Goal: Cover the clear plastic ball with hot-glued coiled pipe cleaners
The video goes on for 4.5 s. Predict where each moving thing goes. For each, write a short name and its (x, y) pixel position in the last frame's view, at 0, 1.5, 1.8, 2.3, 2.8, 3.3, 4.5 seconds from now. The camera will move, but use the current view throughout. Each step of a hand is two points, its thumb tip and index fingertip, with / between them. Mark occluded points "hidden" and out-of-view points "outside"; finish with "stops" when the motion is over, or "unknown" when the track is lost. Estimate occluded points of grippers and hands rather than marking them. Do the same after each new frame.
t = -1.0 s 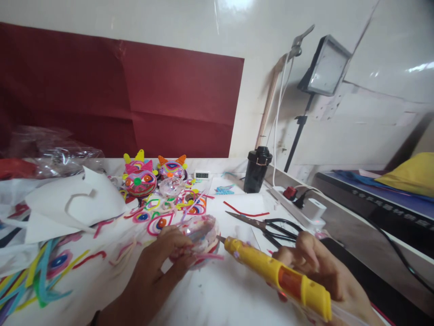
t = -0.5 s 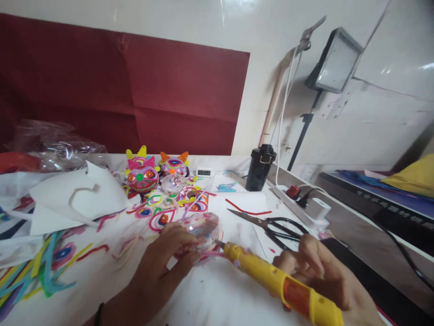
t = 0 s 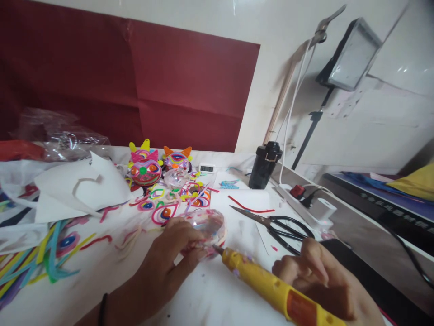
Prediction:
clear plastic ball with coiled pipe cleaners: (205, 232) (205, 230) (204, 229) (204, 228) (197, 225) (196, 227) (198, 231)
yellow hot glue gun: (281, 293) (277, 292) (277, 283) (272, 267) (250, 264) (231, 276) (236, 285)
pink pipe cleaner: hidden (212, 249) (213, 247) (215, 246) (200, 226) (200, 224) hidden
left hand: (198, 247)/(204, 247) (198, 245)/(201, 247) (197, 242)/(199, 244) (195, 240)/(197, 240) (187, 224)/(188, 226) (186, 224)/(188, 225) (192, 232)/(191, 235)
right hand: (322, 311)/(316, 282) (302, 309)/(319, 282) (310, 302)/(319, 275) (310, 288)/(317, 267) (268, 281)/(279, 261) (245, 283)/(240, 265) (212, 222)/(220, 205)

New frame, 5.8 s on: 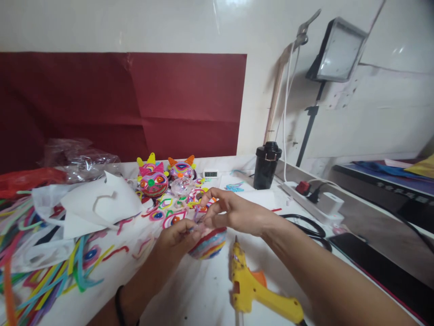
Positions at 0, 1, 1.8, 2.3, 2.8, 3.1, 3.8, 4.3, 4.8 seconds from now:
clear plastic ball with coiled pipe cleaners: (206, 235) (170, 212) (155, 204) (149, 204) (151, 204) (151, 204) (154, 204) (152, 204) (143, 200)
pink pipe cleaner: (205, 209) (210, 194) hidden hidden hidden hidden (203, 242) stops
left hand: (203, 228)/(204, 238) (163, 203)/(158, 208) (146, 200)/(145, 203) (140, 198)/(140, 201) (142, 197)/(142, 201) (143, 198)/(143, 202) (146, 199)/(146, 203) (144, 199)/(144, 203) (134, 197)/(135, 202)
right hand: (208, 230)/(204, 207) (225, 198)/(223, 200) (191, 215)/(188, 208) (184, 215)/(182, 209) unknown

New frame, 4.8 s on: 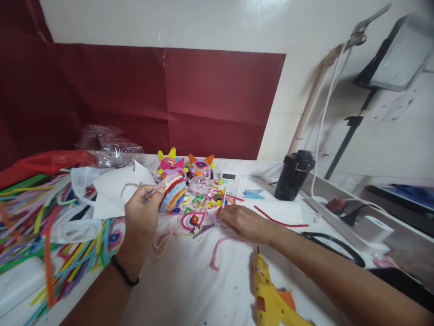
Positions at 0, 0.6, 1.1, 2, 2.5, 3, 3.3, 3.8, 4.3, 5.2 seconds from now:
clear plastic ball with coiled pipe cleaners: (172, 192) (172, 194) (167, 190) (180, 197) (201, 212) (231, 244) (241, 267) (232, 246) (228, 240) (233, 248)
pale peach pipe cleaner: hidden hidden (193, 194) (225, 226) (250, 235) (287, 215) (262, 249) (250, 225) (246, 221) (243, 217)
left hand: (163, 188)/(163, 193) (164, 189)/(163, 193) (157, 187)/(158, 191) (174, 192)/(173, 196) (197, 209)/(194, 215) (219, 235)/(214, 245) (230, 261)/(227, 266) (223, 244)/(218, 251) (220, 237)/(213, 249) (222, 246)/(217, 253)
right hand: (224, 222)/(221, 227) (196, 209)/(195, 208) (192, 199)/(189, 194) (234, 226)/(224, 217) (261, 232)/(250, 228) (279, 220)/(269, 219) (272, 240)/(261, 243) (268, 209)/(266, 218) (272, 207)/(264, 207) (269, 197)/(268, 204)

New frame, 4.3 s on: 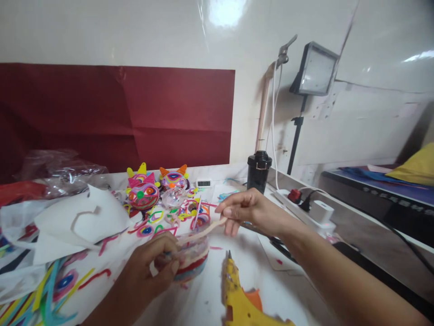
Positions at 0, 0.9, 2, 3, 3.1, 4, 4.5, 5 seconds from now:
clear plastic ball with coiled pipe cleaners: (189, 256) (194, 265) (204, 289) (201, 289) (199, 286) (203, 300) (204, 293) (197, 293)
pale peach pipe cleaner: (203, 233) (204, 228) (199, 263) (192, 262) (193, 261) (193, 274) (195, 264) (199, 251)
left hand: (179, 256)/(173, 271) (182, 265)/(176, 275) (186, 291)/(184, 297) (187, 283)/(181, 290) (186, 282)/(179, 289) (182, 298)/(184, 295) (173, 301)/(176, 296) (173, 291)/(170, 291)
right hand: (222, 214)/(219, 215) (228, 203)/(229, 210) (210, 259)/(211, 273) (203, 257)/(202, 269) (203, 258)/(202, 269) (206, 276)/(205, 282) (212, 259)/(211, 270) (219, 231)/(220, 243)

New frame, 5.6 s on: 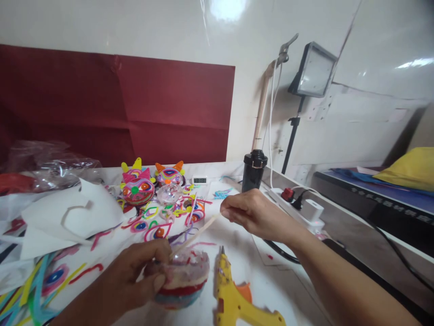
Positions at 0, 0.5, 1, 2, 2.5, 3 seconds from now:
clear plastic ball with coiled pipe cleaners: (182, 278) (180, 278) (188, 285) (188, 267) (183, 259) (181, 255)
pale peach pipe cleaner: (194, 236) (198, 233) (198, 266) (189, 251) (185, 240) (189, 244)
left hand: (166, 272)/(157, 279) (164, 274)/(153, 279) (171, 284)/(163, 286) (182, 261)/(179, 269) (180, 245)/(176, 261) (180, 240)/(179, 249)
right hand: (228, 210)/(227, 222) (225, 209)/(229, 220) (200, 248)/(190, 243) (206, 224)/(208, 231) (200, 232)/(200, 240) (200, 240)/(197, 247)

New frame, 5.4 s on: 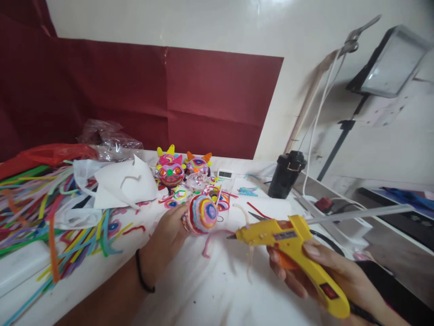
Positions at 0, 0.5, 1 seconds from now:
yellow hot glue gun: (288, 240) (285, 235) (279, 252)
right hand: (294, 243)/(270, 242) (295, 242)/(272, 239) (302, 293)/(277, 249)

